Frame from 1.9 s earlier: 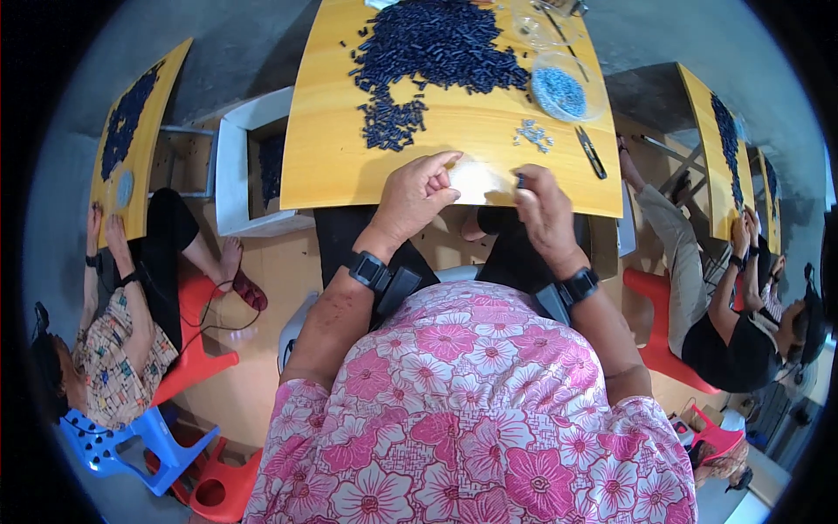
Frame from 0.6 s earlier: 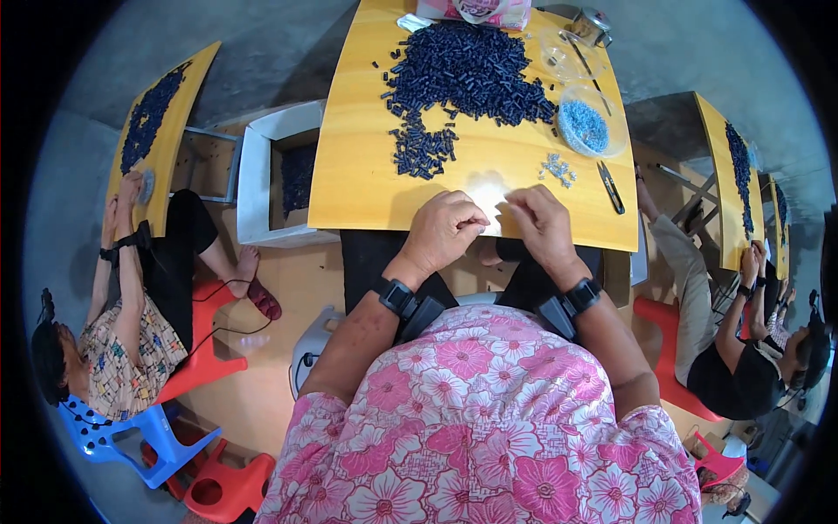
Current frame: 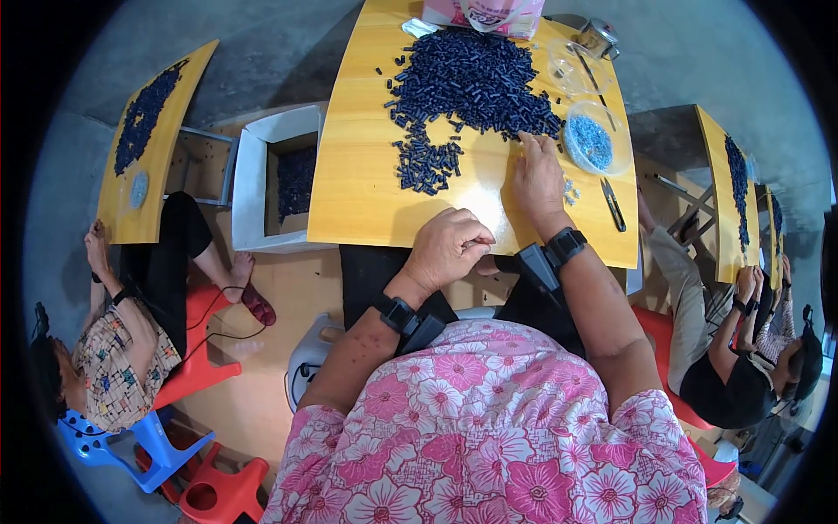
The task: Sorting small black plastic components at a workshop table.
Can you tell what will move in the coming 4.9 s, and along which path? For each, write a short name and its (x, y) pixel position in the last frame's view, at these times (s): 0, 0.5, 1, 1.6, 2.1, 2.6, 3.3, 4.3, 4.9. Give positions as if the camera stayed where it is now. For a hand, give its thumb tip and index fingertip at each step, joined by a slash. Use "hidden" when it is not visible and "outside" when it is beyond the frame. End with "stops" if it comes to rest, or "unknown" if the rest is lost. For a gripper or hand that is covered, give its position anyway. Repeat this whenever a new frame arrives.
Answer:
small dark plastic sleeve: hidden hidden hidden (456, 125) (469, 141) (500, 185) (498, 200) (494, 202) (500, 206)
left hand: (483, 244)/(484, 242) (482, 245)/(484, 242) (483, 245)/(485, 242) (483, 246)/(482, 240) (483, 245)/(482, 241) (481, 242)/(484, 238) (482, 226)/(483, 209) stops
right hand: (522, 158)/(519, 134) (515, 166)/(507, 145) (499, 166)/(493, 153) (474, 141)/(460, 122) (478, 149)/(471, 135) (502, 189)/(501, 183) (503, 204)/(501, 198) (502, 208)/(496, 201) (503, 221)/(496, 211)

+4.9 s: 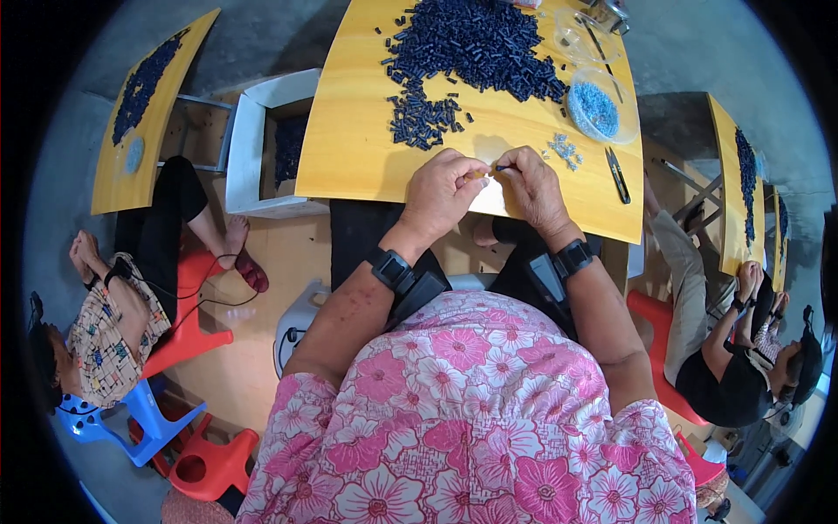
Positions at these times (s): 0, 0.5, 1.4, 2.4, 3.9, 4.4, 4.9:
small dark plastic sleeve: (500, 168) (485, 174) (481, 175) (481, 179) (489, 182) stops
right hand: (503, 184)/(496, 172) (491, 183)/(486, 172) (488, 180)/(484, 172) (556, 162)/(554, 157) (502, 187)/(501, 172) (498, 212)/(499, 174) unknown

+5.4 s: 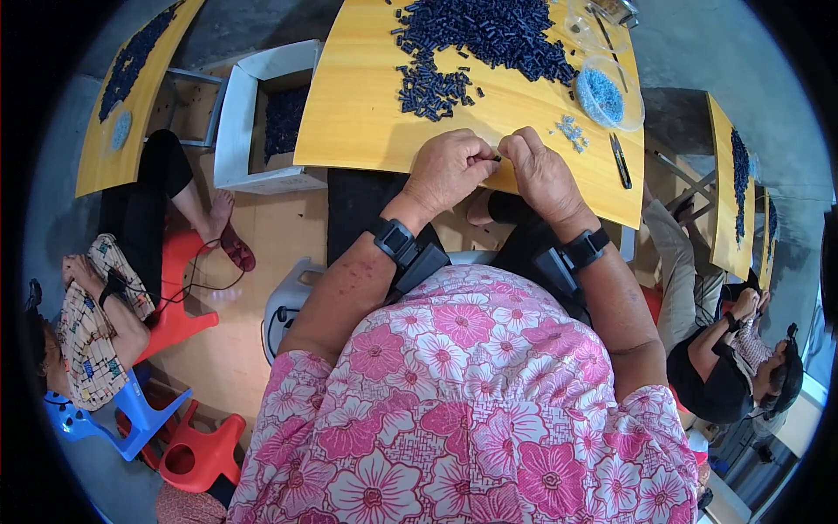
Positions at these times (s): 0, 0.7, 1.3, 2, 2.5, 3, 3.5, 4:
right hand: (507, 179)/(508, 153) (513, 161)/(504, 150) (504, 159)/(504, 151) (502, 150)/(496, 152) (501, 150)/(496, 150) (499, 154)/(495, 153) (501, 166)/(496, 148) (498, 167)/(494, 152)

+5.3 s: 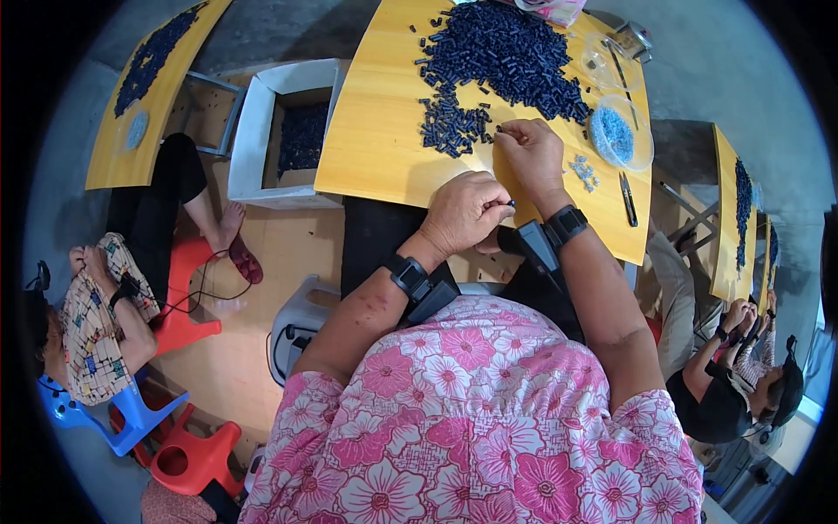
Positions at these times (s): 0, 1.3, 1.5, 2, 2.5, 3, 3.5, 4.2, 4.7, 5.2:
small dark plastic sleeve: (511, 203) (505, 193) (505, 193) (504, 186) (500, 182) (501, 183) (503, 184) (509, 189) (503, 186) (501, 181)
small dark plastic sleeve: (499, 128) (516, 178) (514, 177) (508, 200) (504, 200) (507, 196) (508, 192) (509, 191) (510, 191) (507, 184)
left hand: (504, 208)/(498, 206) (500, 201)/(495, 198) (500, 201)/(494, 197) (502, 198)/(495, 195) (499, 191)/(493, 186) (499, 193)/(493, 188) (501, 194)/(494, 190) (505, 198)/(500, 193) (502, 197)/(496, 190) (500, 192)/(493, 185)
right hand: (506, 136)/(505, 130) (523, 183)/(515, 175) (522, 182)/(514, 175) (525, 192)/(523, 174) (507, 205)/(511, 193) (512, 218)/(515, 203) (513, 207)/(513, 193) (511, 198)/(510, 185) (513, 185)/(506, 176) (513, 190)/(505, 184)

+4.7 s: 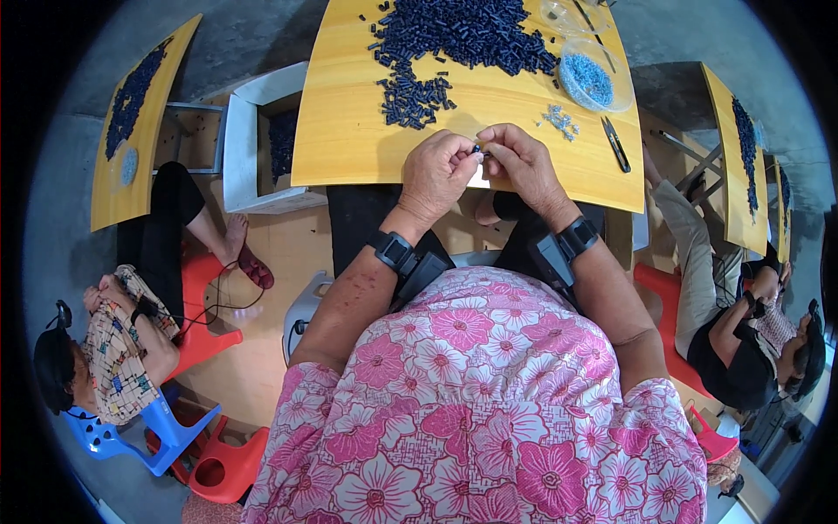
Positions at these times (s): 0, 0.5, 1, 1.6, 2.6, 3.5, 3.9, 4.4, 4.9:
right hand: (488, 146)/(480, 139) (489, 151)/(480, 148) (496, 149)/(493, 148) (485, 168)/(487, 161) (487, 177)/(488, 171) (489, 174)/(487, 166) (489, 173)/(487, 166) (489, 167)/(493, 162) (489, 169)/(494, 160)

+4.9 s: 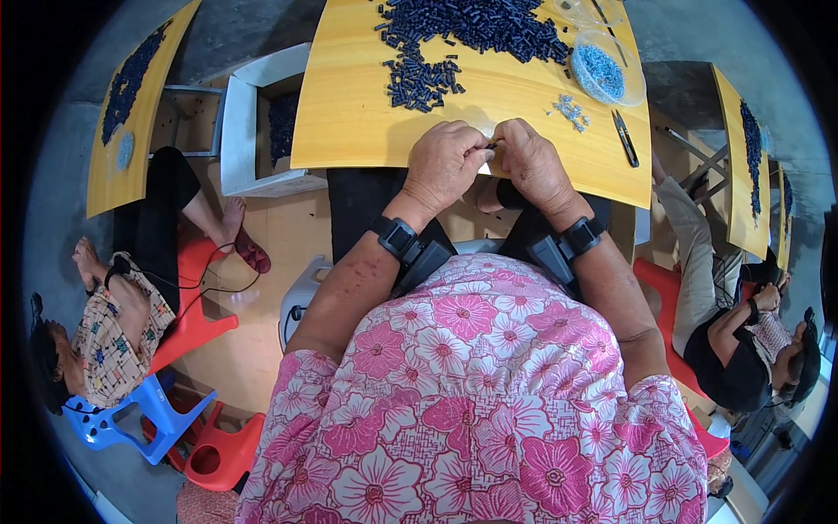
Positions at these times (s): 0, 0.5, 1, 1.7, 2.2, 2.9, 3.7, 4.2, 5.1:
right hand: (494, 156)/(499, 147) (495, 164)/(496, 156) (492, 152)/(492, 142) (490, 161)/(491, 151) (492, 151)/(491, 147) (508, 135)/(496, 139) (504, 135)/(493, 142) (500, 140)/(495, 147) (498, 132)/(493, 142)

